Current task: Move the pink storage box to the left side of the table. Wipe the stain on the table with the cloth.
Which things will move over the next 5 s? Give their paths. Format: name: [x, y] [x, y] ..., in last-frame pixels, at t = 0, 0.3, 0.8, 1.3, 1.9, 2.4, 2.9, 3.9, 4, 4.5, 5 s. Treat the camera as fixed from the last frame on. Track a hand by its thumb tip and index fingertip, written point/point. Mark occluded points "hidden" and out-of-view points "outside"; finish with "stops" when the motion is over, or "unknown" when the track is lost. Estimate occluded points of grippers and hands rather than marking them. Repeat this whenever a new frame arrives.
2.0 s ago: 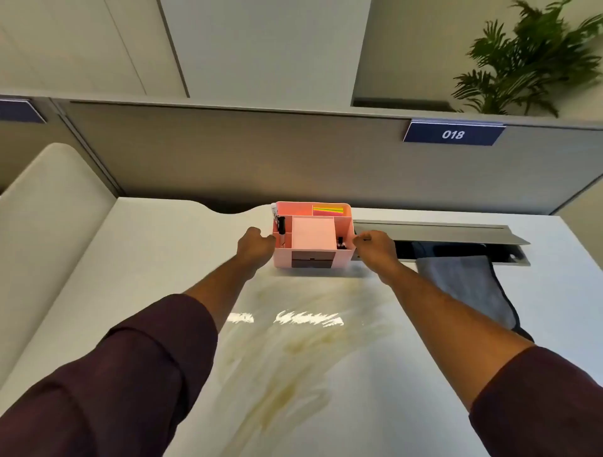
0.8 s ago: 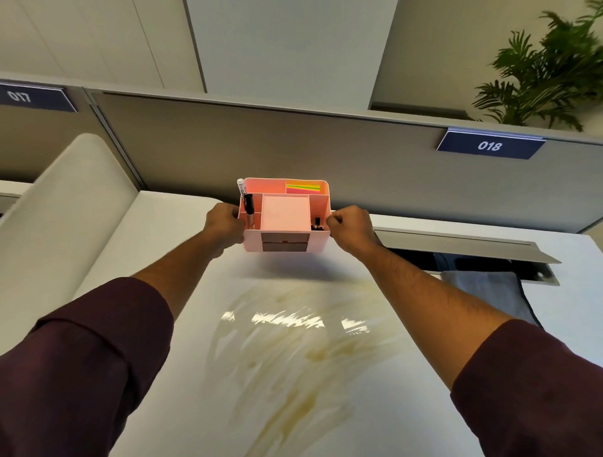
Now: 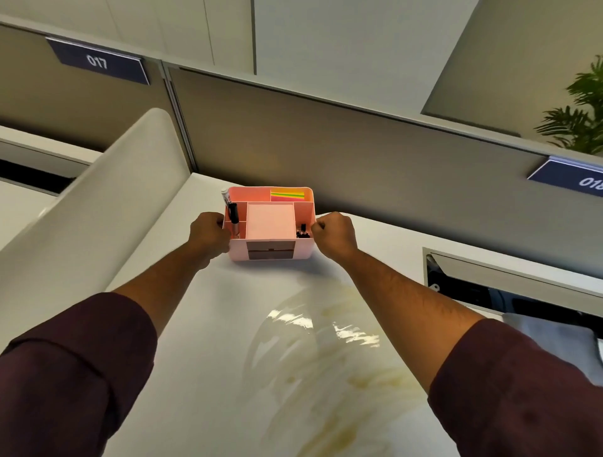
gray and yellow cloth: [558, 343] [558, 343] [558, 343] [558, 343] [544, 366] [527, 370] [515, 380] [461, 455] [459, 452] [476, 426] [446, 342]
left hand: [229, 229]/[232, 229] [225, 228]/[228, 230] [219, 260]/[216, 254] [305, 297]/[303, 285] [536, 367]/[523, 361] [562, 372]/[522, 353] [551, 412]/[536, 394] [256, 398]/[244, 378] [232, 392]/[213, 372] [226, 357]/[212, 335] [231, 352]/[220, 323]
right hand: [320, 225]/[320, 238] [313, 223]/[310, 237] [359, 240]/[357, 240] [492, 334]/[493, 324] [589, 390]/[600, 375] [568, 383]/[599, 386] [592, 416]/[582, 398] [425, 446]/[473, 418] [419, 437]/[467, 409] [463, 401]/[491, 383] [430, 326]/[451, 308]

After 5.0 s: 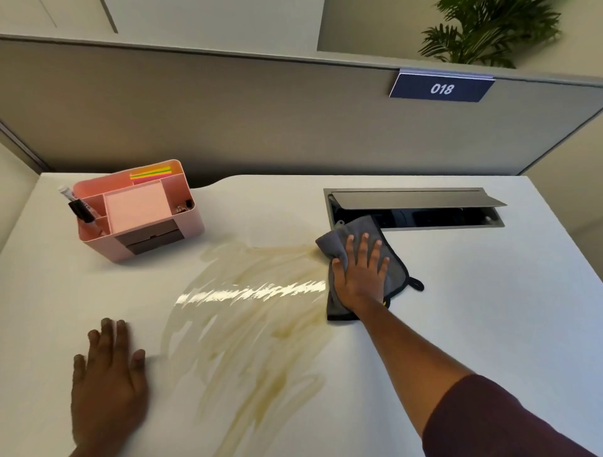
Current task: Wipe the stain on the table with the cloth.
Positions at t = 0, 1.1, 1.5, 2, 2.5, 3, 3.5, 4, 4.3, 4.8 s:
gray and yellow cloth: [362, 269] [323, 260] [310, 266] [285, 245] [253, 244] [225, 290] [255, 260] [212, 332] [235, 301] [281, 260]
left hand: [137, 354]/[122, 329] [140, 353]/[122, 330] [143, 348]/[123, 329] [139, 352]/[121, 327] [131, 356]/[119, 326] stops
right hand: [339, 260]/[354, 237] [302, 252]/[312, 228] [293, 261]/[295, 234] [269, 244]/[267, 216] [235, 252]/[227, 227] [208, 301]/[190, 278] [247, 259]/[240, 234] [195, 343]/[177, 316] [244, 263]/[242, 274] [311, 243]/[298, 221]

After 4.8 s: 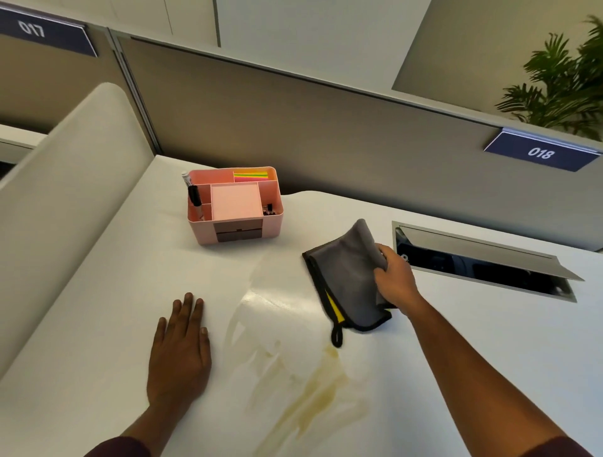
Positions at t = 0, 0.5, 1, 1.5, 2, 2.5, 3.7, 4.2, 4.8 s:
gray and yellow cloth: [349, 279] [337, 284] [314, 261] [309, 274] [302, 281] [278, 306] [297, 302] [377, 278] [388, 377]
right hand: [378, 270]/[370, 247] [324, 288]/[326, 258] [308, 260]/[309, 232] [306, 273]/[303, 245] [303, 282]/[294, 254] [288, 298]/[276, 270] [300, 295]/[281, 273] [376, 270]/[356, 262] [406, 362]/[388, 339]

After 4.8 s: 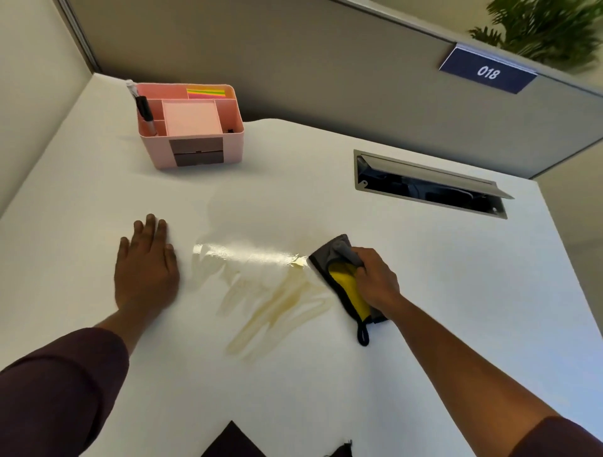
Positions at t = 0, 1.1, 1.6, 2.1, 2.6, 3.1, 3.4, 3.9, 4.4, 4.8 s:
gray and yellow cloth: [347, 280] [335, 286] [331, 285] [319, 285] [330, 284] [321, 250] [262, 219] [218, 268] [276, 350] [302, 244]
left hand: [165, 249]/[156, 225] [142, 292]/[142, 262] [142, 293]/[142, 263] [143, 292]/[142, 262] [142, 293]/[143, 262] [144, 292]/[144, 261] [143, 291]/[143, 260] [135, 296]/[134, 259] [159, 316]/[143, 280] [157, 321]/[145, 285]
right hand: [362, 266]/[347, 249] [359, 267]/[374, 255] [330, 260]/[352, 264] [321, 233]/[323, 232] [312, 275]/[325, 250] [293, 235]/[322, 212] [241, 210]/[253, 182] [201, 279]/[181, 249] [257, 356]/[238, 322] [280, 238]/[292, 210]

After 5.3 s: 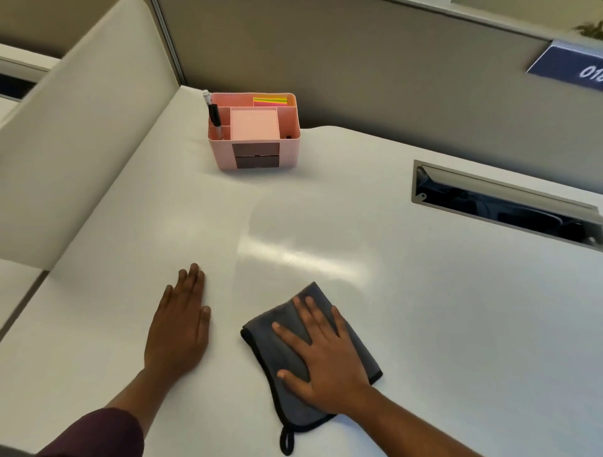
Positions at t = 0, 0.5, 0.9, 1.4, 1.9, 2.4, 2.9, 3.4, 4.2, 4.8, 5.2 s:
gray and yellow cloth: [310, 356] [316, 262] [371, 320] [315, 211] [262, 352] [261, 278] [303, 214] [247, 241] [393, 248] [414, 276] [376, 187]
left hand: [202, 308]/[196, 273] [201, 307]/[197, 272] [201, 307]/[197, 273] [203, 309]/[198, 273] [180, 313]/[182, 279] [162, 331]/[159, 295] [163, 330]/[158, 294] [161, 331]/[157, 294] [240, 302]/[232, 267] [255, 291]/[247, 258] [260, 285]/[249, 261]
right hand: [287, 359]/[289, 314] [288, 257]/[307, 224] [347, 314]/[356, 280] [284, 207]/[306, 184] [243, 367]/[223, 328] [231, 298]/[235, 256] [276, 208]/[298, 184] [225, 250]/[219, 214] [362, 236]/[380, 211] [389, 264]/[407, 236] [356, 174]/[383, 163]

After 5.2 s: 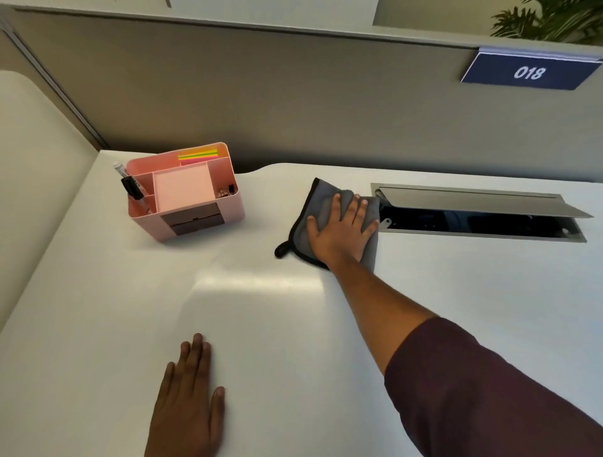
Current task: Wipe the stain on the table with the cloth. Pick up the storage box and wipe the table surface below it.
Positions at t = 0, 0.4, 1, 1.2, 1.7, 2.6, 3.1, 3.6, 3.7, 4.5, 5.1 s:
pink storage box: [186, 191] [186, 191] [186, 191] [186, 191] [186, 191] [198, 191] [186, 165] [189, 167] [186, 170] [162, 182] [234, 198]
gray and yellow cloth: [335, 224] [253, 280] [297, 281] [252, 267] [282, 284] [297, 256] [271, 233] [179, 296] [216, 294] [228, 300] [265, 271]
left hand: [220, 383]/[206, 349] [213, 390]/[198, 346] [153, 376]/[121, 347] [150, 377]/[124, 347] [134, 209]/[121, 215] [161, 213]/[165, 207] [153, 193]/[153, 186] [156, 188]/[155, 180] [153, 188]/[151, 181] [132, 212]/[131, 202] [210, 234]/[207, 221]
right hand: [311, 216]/[338, 196] [216, 288]/[234, 248] [266, 275]/[290, 241] [219, 264]/[250, 232] [262, 285]/[259, 251] [279, 243]/[295, 226] [247, 222]/[263, 197] [168, 304]/[155, 278] [194, 300]/[183, 272] [213, 282]/[208, 266] [278, 231]/[257, 226]

